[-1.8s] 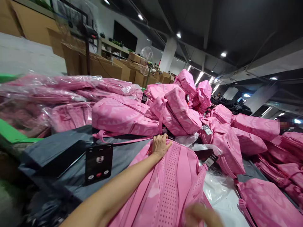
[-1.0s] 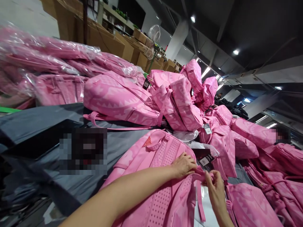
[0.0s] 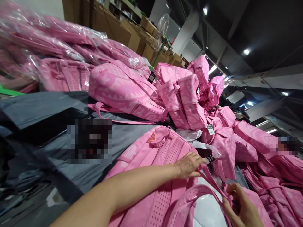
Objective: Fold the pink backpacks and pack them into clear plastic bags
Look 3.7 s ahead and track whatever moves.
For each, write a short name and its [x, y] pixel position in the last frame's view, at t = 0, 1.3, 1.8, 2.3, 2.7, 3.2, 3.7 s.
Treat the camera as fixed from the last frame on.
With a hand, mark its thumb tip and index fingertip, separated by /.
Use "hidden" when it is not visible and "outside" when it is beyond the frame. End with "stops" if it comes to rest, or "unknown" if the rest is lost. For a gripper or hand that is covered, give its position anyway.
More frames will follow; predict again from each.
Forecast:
pink backpack: [156, 182] [160, 169] [157, 172] [154, 192] [152, 190] [159, 180] [158, 181]
right hand: [219, 197]/[222, 197] [182, 144]/[184, 138] [187, 153]/[184, 147] [183, 177]/[183, 166] [180, 151]/[179, 147] [189, 153]/[187, 146] [183, 154]/[184, 148]

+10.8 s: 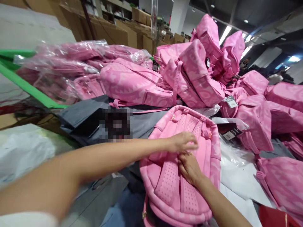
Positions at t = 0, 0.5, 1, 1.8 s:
left hand: [196, 150]/[196, 148] [179, 188]/[176, 186] [180, 165]/[187, 151] [195, 150]/[196, 134]
right hand: [177, 159]/[177, 162] [188, 160]/[187, 165] [163, 205]/[163, 201] [195, 142]/[195, 134]

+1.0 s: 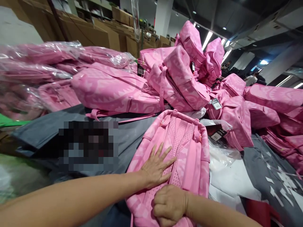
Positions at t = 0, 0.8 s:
pink backpack: [173, 167] [170, 174]
left hand: [171, 174]/[177, 158] [185, 156]/[185, 140]
right hand: [154, 222]/[154, 217] [185, 147]/[185, 139]

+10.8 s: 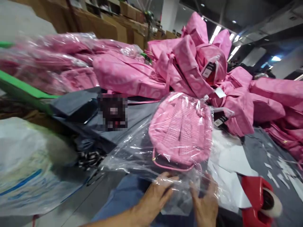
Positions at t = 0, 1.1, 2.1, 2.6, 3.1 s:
barcode hang tag with translucent sleeve: hidden [193, 210] [191, 216] [190, 215] [190, 213]
left hand: [176, 185]/[179, 177] [193, 196]/[191, 201] [198, 208]/[197, 204] [188, 200]/[191, 199] [189, 209]/[178, 199]
right hand: [194, 178]/[204, 172] [202, 192]/[203, 189] unknown

